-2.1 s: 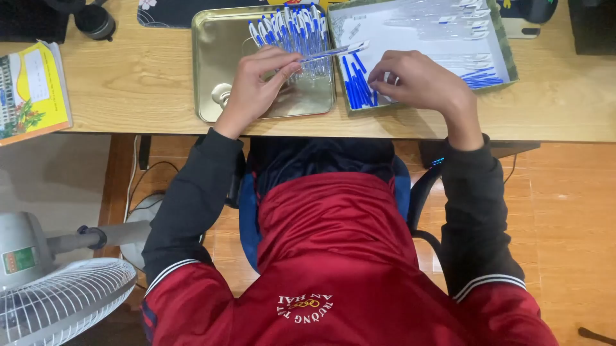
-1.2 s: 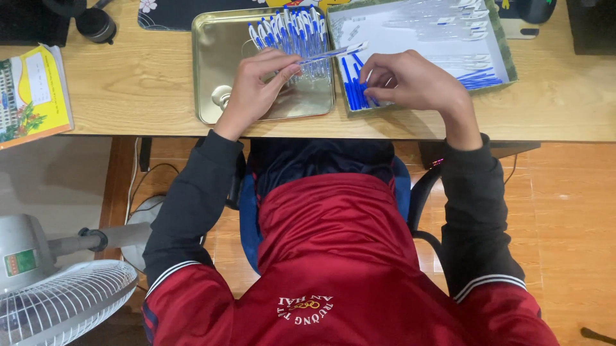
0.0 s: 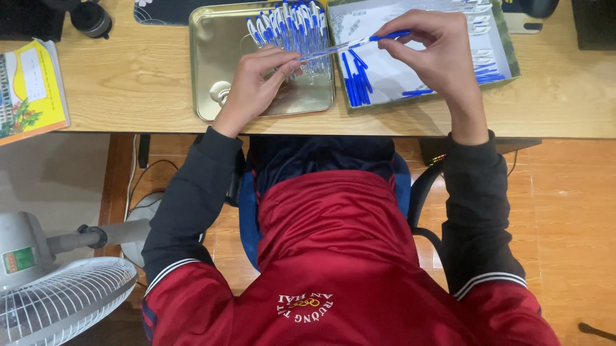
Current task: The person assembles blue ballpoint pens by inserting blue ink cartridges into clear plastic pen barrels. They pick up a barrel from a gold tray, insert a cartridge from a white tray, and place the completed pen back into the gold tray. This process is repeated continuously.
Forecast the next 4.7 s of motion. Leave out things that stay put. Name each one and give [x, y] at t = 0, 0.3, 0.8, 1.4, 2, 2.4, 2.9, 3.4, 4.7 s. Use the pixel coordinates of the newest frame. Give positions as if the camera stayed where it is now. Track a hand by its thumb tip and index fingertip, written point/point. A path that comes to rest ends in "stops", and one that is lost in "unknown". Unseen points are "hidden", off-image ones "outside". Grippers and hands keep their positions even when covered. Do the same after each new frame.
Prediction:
clear pen barrel with white clip: [331, 51] [332, 52] [331, 62] [328, 63] [328, 63] [328, 72] [334, 59] [336, 69] hidden
blue pen plunger: [391, 36] [391, 38] [388, 58] [387, 57] [364, 57] [345, 72] [341, 55] [344, 64] hidden
left hand: [298, 65]/[306, 64] [300, 66]/[306, 68] [293, 63]/[297, 87] [292, 61]/[293, 90] [293, 61]/[297, 90] [296, 67]/[298, 90] [299, 73]/[299, 92] [302, 76]/[302, 93] [255, 43]/[264, 56]
right hand: [378, 40]/[377, 36] [378, 42]/[377, 37] [373, 70]/[365, 41] [364, 67]/[369, 61] [359, 58]/[346, 59] [358, 71]/[330, 70] [342, 67]/[335, 42] [347, 69]/[340, 61] [377, 34]/[362, 39]

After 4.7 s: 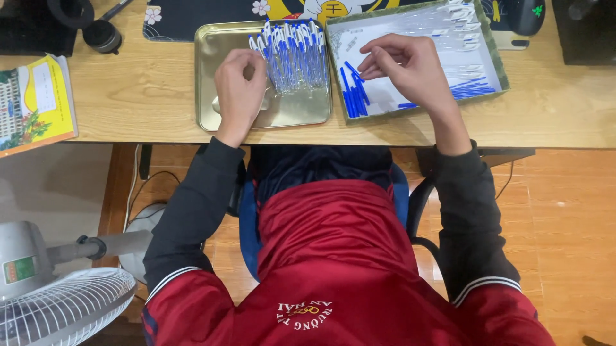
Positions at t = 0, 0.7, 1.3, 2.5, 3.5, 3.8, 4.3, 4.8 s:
clear pen barrel with white clip: hidden hidden hidden [434, 67] [341, 87] [309, 99] [309, 100] [328, 64]
left hand: [258, 58]/[267, 70] [267, 63]/[267, 46] [272, 68]/[274, 40] [289, 74]/[288, 48] [306, 87]/[313, 71] [303, 102]/[313, 98] [307, 106]/[317, 98] [291, 73]/[296, 67]
right hand: [373, 50]/[359, 55] [418, 70]/[416, 55] [413, 65]/[414, 56] [425, 70]/[424, 67] [347, 94]/[340, 86] [310, 111]/[307, 103] [310, 106]/[301, 94] [364, 43]/[355, 36]

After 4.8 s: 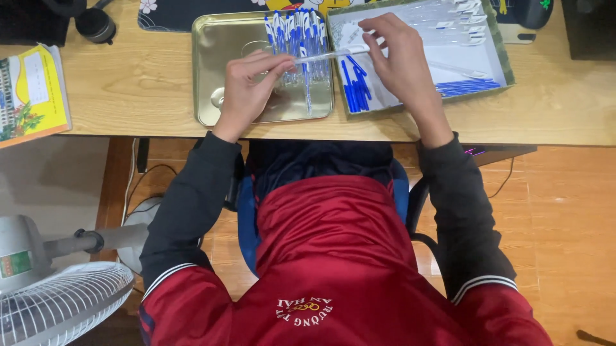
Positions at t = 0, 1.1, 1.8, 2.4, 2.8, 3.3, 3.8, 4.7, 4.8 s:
clear pen barrel with white clip: [329, 56] [329, 50] [326, 50] [323, 62] [316, 74] [316, 77] [312, 82] stops
small metal spring: hidden hidden [372, 40] [365, 39] [355, 43] [339, 58] [313, 78] hidden hidden
left hand: [292, 65]/[297, 58] [290, 61]/[295, 56] [291, 61]/[296, 57] [296, 72]/[300, 66] [300, 81]/[301, 69] [305, 80]/[306, 70] [314, 92]/[315, 78] [305, 77]/[304, 86] [302, 75]/[300, 88]
right hand: [367, 35]/[358, 27] [372, 46]/[366, 44] [370, 40]/[368, 32] [367, 32]/[368, 29] [358, 34]/[358, 33] [339, 53]/[340, 47] [315, 81]/[313, 74] [316, 79]/[309, 72] [316, 84]/[306, 75]

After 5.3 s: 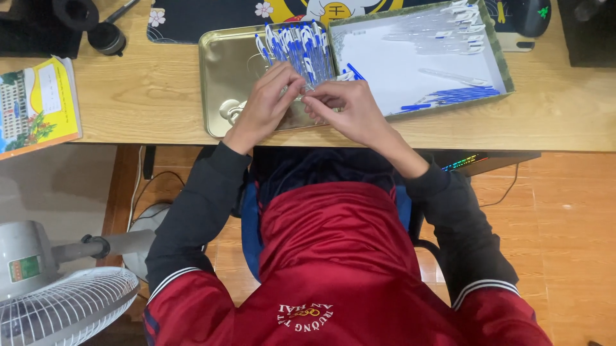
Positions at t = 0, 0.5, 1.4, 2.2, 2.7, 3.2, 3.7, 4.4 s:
clear pen barrel with white clip: [321, 85] [321, 87] [330, 83] [405, 74] [401, 73] [356, 67] [374, 59] [374, 58]
small metal spring: hidden hidden [312, 86] [313, 83] [313, 84] [322, 71] [326, 60] [328, 62]
left hand: [302, 82]/[299, 95] [306, 85]/[304, 87] [310, 89]/[310, 85] [309, 88]/[313, 83] [308, 88]/[310, 83] [313, 77]/[320, 72] [318, 63]/[320, 56] [318, 66]/[320, 57]
right hand: [304, 103]/[300, 104] [314, 92]/[310, 79] [352, 55]/[348, 54] [401, 46]/[402, 55] [404, 82]/[411, 83] [364, 72]/[362, 69] [379, 58]/[378, 54] [376, 61]/[375, 54]

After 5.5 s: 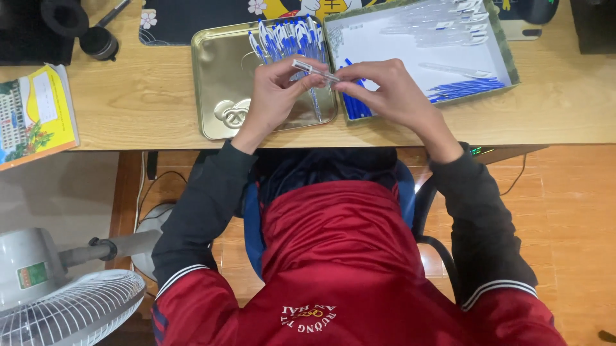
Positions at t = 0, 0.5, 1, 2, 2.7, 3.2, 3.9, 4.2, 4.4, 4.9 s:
clear pen barrel with white clip: [322, 74] [293, 48] [316, 75] [324, 35] [319, 21] [320, 24] [343, 44] [340, 43] [339, 41] [345, 70]
thin blue ink cartridge: hidden hidden hidden hidden [452, 89] [459, 63] [426, 37] [419, 35] [418, 36] [392, 65]
left hand: [322, 78]/[326, 66] [287, 44]/[292, 35] [323, 77]/[330, 64] [296, 53]/[309, 35] [291, 51]/[300, 27] [294, 51]/[303, 30] [307, 65]/[318, 48] [306, 63]/[315, 45] [304, 62]/[315, 45] [314, 74]/[329, 65]
right hand: [336, 91]/[333, 80] [439, 71]/[440, 65] [339, 69]/[336, 61] [438, 87]/[440, 85] [444, 84]/[445, 90] [455, 60]/[456, 60] [408, 28]/[406, 30] [402, 27]/[397, 28] [402, 26]/[397, 30] [387, 66]/[387, 64]

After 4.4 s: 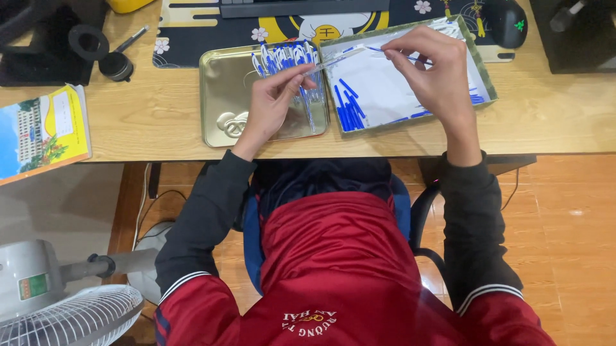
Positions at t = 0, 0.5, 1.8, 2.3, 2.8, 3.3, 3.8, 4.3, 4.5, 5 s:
clear pen barrel with white clip: [333, 62] [339, 86] [342, 75] [340, 74] [339, 69] [336, 68] [338, 68] [337, 69] [338, 68] [343, 71]
thin blue ink cartridge: [401, 56] [381, 82] [351, 72] [350, 71] [347, 65] [345, 65] [345, 64] [345, 65] [344, 65] [346, 70]
blue pen plunger: hidden [351, 90] [351, 90] [349, 88] [384, 52] [391, 44] [394, 43] [391, 45] [391, 46] [383, 56]
left hand: [302, 79]/[312, 65] [311, 89]/[324, 82] [312, 88]/[320, 95] [312, 88]/[320, 87] stops
right hand: [387, 48]/[383, 51] [376, 82]/[375, 80] [361, 74]/[365, 79] [351, 89]/[354, 89] [383, 51]/[377, 51] [404, 34]/[393, 38] [407, 31]/[396, 37] [404, 34]/[395, 38] [404, 34]/[395, 39] [391, 48]/[384, 50]

